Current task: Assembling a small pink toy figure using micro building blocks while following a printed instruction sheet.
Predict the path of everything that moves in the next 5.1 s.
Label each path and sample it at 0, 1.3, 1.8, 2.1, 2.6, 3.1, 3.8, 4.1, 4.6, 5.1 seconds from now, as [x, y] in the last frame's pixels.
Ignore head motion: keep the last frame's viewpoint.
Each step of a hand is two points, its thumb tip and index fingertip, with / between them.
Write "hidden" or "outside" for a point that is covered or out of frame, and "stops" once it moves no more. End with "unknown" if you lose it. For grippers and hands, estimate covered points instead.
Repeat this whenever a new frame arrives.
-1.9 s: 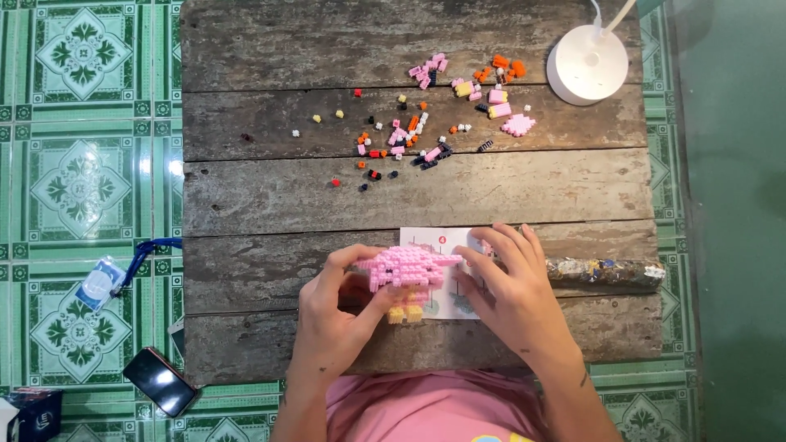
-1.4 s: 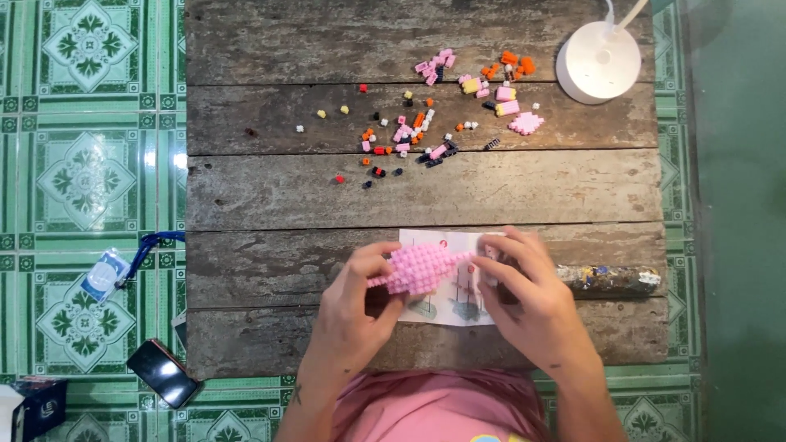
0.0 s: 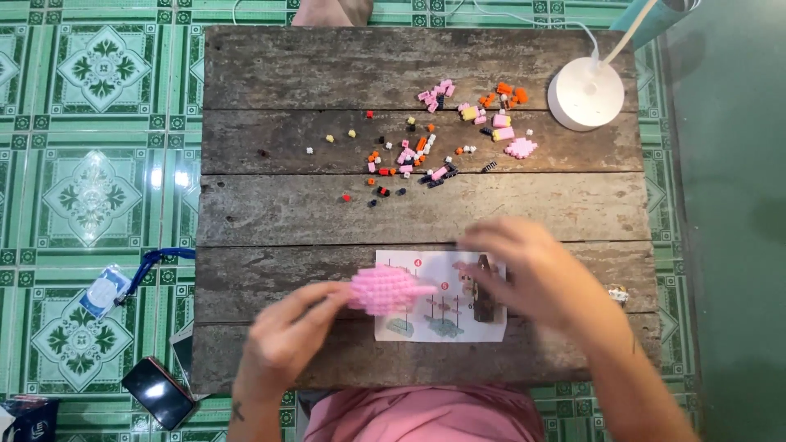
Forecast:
pink block pig figure: [386, 291] [254, 188] stops
small pink block ear piece: hidden hidden hidden hidden hidden hidden hidden hidden [418, 310] [425, 348]
left hand: [331, 306]/[346, 291] [326, 245]/[332, 227] [408, 192]/[408, 173] [412, 190]/[409, 169] [416, 189]/[415, 174] [397, 176]/[401, 144] [400, 292]/[402, 286] [401, 309]/[405, 298] [413, 317]/[411, 307] [421, 353]/[418, 352]
right hand: [463, 275]/[456, 249] [414, 165]/[401, 159] [423, 196]/[411, 186] [421, 196]/[411, 186] [422, 194]/[405, 180] [418, 177]/[401, 164] [440, 295]/[445, 287] [437, 308]/[444, 309] [428, 314]/[428, 315] [437, 355]/[433, 358]

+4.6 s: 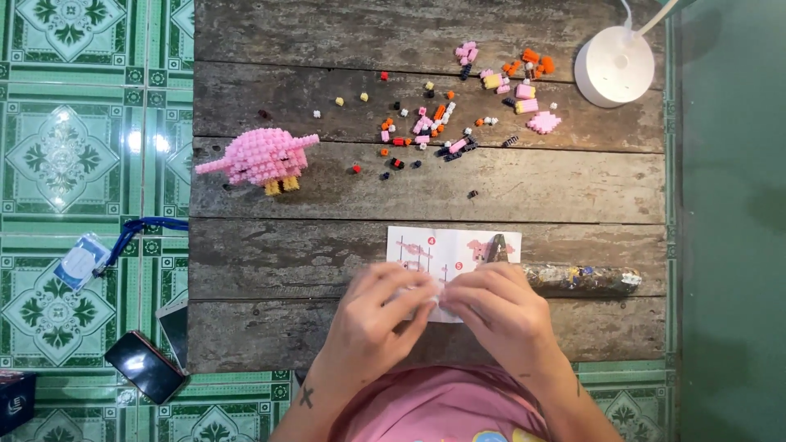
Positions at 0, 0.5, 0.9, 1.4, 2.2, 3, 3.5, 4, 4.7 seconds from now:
small pink block ear piece: [437, 295] [446, 334] [438, 294] [422, 279] [421, 279] [419, 278] [423, 279] [421, 280] hidden
left hand: [433, 302]/[431, 291] [443, 339]/[439, 338] [404, 284]/[404, 284] [409, 288]/[415, 285] [408, 288]/[415, 285] [407, 290]/[416, 284] [412, 285]/[413, 277] [414, 284]/[415, 278] [419, 288]/[418, 282]
right hand: [448, 299]/[448, 300] [459, 341]/[454, 344] [449, 305]/[447, 300] [437, 289]/[435, 287] [435, 289]/[430, 285] [430, 285]/[431, 277] [434, 289]/[437, 284] [431, 288]/[429, 286] [427, 292]/[430, 288]

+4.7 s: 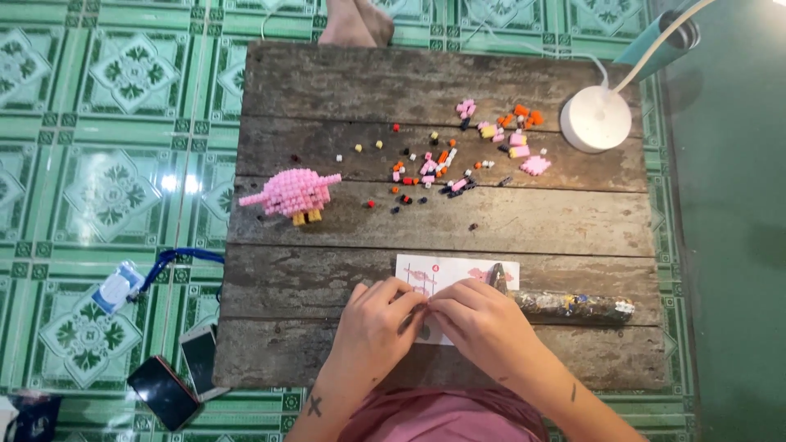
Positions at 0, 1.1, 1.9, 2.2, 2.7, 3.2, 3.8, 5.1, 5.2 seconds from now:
small pink block ear piece: hidden hidden [440, 284] hidden hidden hidden [433, 312] stops
left hand: [424, 309]/[423, 303] [433, 332]/[440, 326] [433, 301]/[435, 289] [427, 295]/[435, 286] [421, 312]/[425, 307] stops
right hand: [431, 312]/[434, 309] [476, 112]/[468, 111] [456, 295]/[440, 284] [463, 303]/[456, 292] [439, 316]/[447, 315] [452, 321]/[450, 317] [444, 319]/[441, 316] [459, 302]/[449, 295] [456, 292]/[454, 279]

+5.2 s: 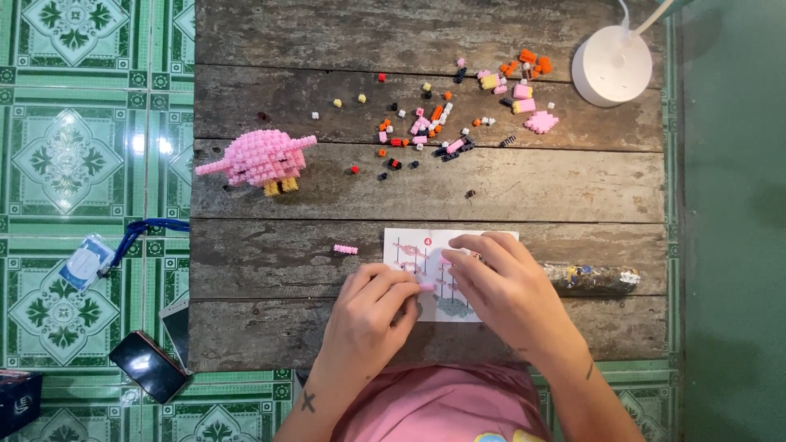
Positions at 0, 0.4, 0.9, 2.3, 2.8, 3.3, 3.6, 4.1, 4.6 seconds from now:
pink block pig figure: [263, 160] [263, 160] [263, 160] [267, 156] [417, 179] [426, 178] [426, 179] [425, 191] [423, 194]
small pink block ear piece: [426, 287] [427, 286] [428, 288] [410, 285] [474, 207] [456, 175] [454, 176] [465, 174] [463, 172]
left hand: [413, 293]/[417, 291] [413, 293]/[420, 288] [416, 294]/[421, 290] [281, 180]/[265, 123] [407, 205]/[426, 156] [417, 197]/[435, 155] [419, 193]/[437, 154] [423, 204]/[447, 154] [429, 203]/[451, 160]
right hand: [450, 269]/[448, 255] [468, 265]/[471, 261] [473, 291]/[477, 293] [423, 289]/[427, 296] [488, 217]/[483, 212] [469, 178]/[465, 176] [464, 177]/[460, 174] [465, 177]/[459, 162] [465, 176]/[457, 162]

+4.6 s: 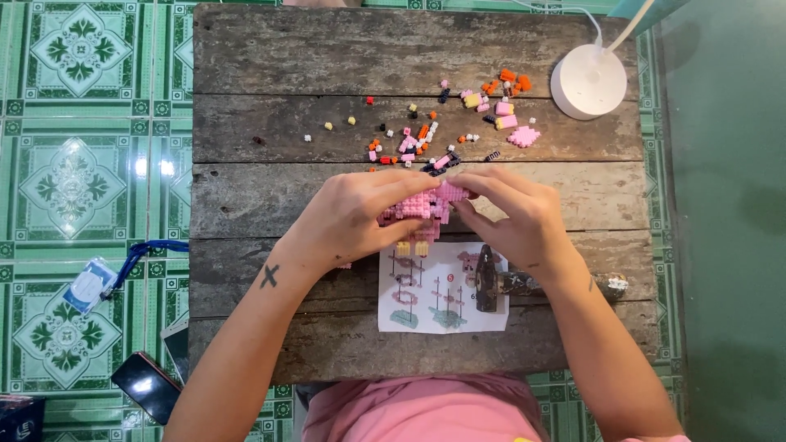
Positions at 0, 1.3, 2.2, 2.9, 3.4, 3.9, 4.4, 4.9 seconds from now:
pink block pig figure: [418, 214] [415, 205] [399, 207] [383, 213] [396, 212] [412, 203] stops
small pink block ear piece: [346, 265] [346, 265] hidden [368, 205] [375, 206] stops
left hand: [424, 223]/[443, 181] [357, 255]/[334, 203] [374, 218]/[390, 166] [359, 188]/[375, 191] [366, 202]/[377, 192] [375, 211]/[382, 194] [391, 223]/[400, 174] [406, 222]/[411, 171]
right hand: [457, 196]/[448, 183] [455, 206]/[447, 185] [398, 217]/[380, 213] [382, 208]/[379, 206] [393, 211]/[381, 195] [449, 200]/[444, 187] [450, 201]/[444, 189] [455, 201]/[447, 187]

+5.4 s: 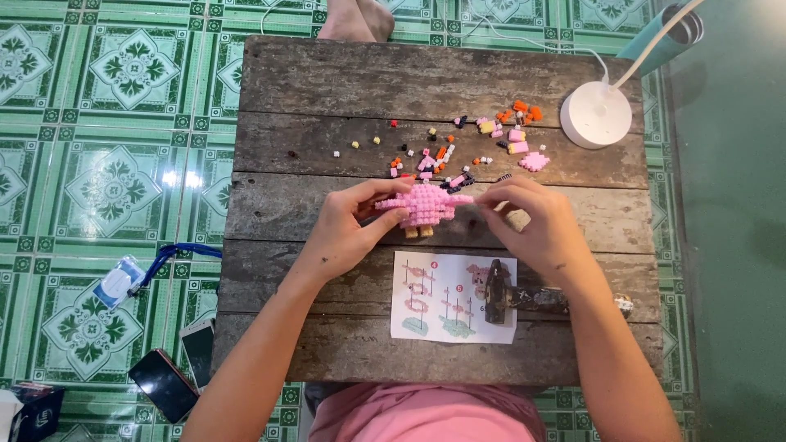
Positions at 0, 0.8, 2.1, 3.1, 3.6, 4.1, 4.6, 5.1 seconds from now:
pink block pig figure: [424, 206] [410, 207] [410, 217] [409, 225] [411, 222] [339, 171] [320, 184] [320, 188]
pink block pig head top: hidden hidden hidden hidden hidden [450, 188] [455, 182] [507, 150]
left hand: [406, 212]/[411, 186] [404, 230]/[401, 182] [405, 226]/[400, 195] [417, 242]/[412, 194] [413, 234]/[425, 200] [352, 183]/[331, 162] [322, 210]/[325, 160] [417, 215]/[431, 197]
right hand: [486, 213]/[478, 203] [465, 193]/[462, 185] [485, 325]/[477, 294] [427, 244]/[415, 195] [437, 240]/[428, 199] [449, 209]/[448, 179] [453, 208]/[456, 170] [501, 165]/[504, 137]

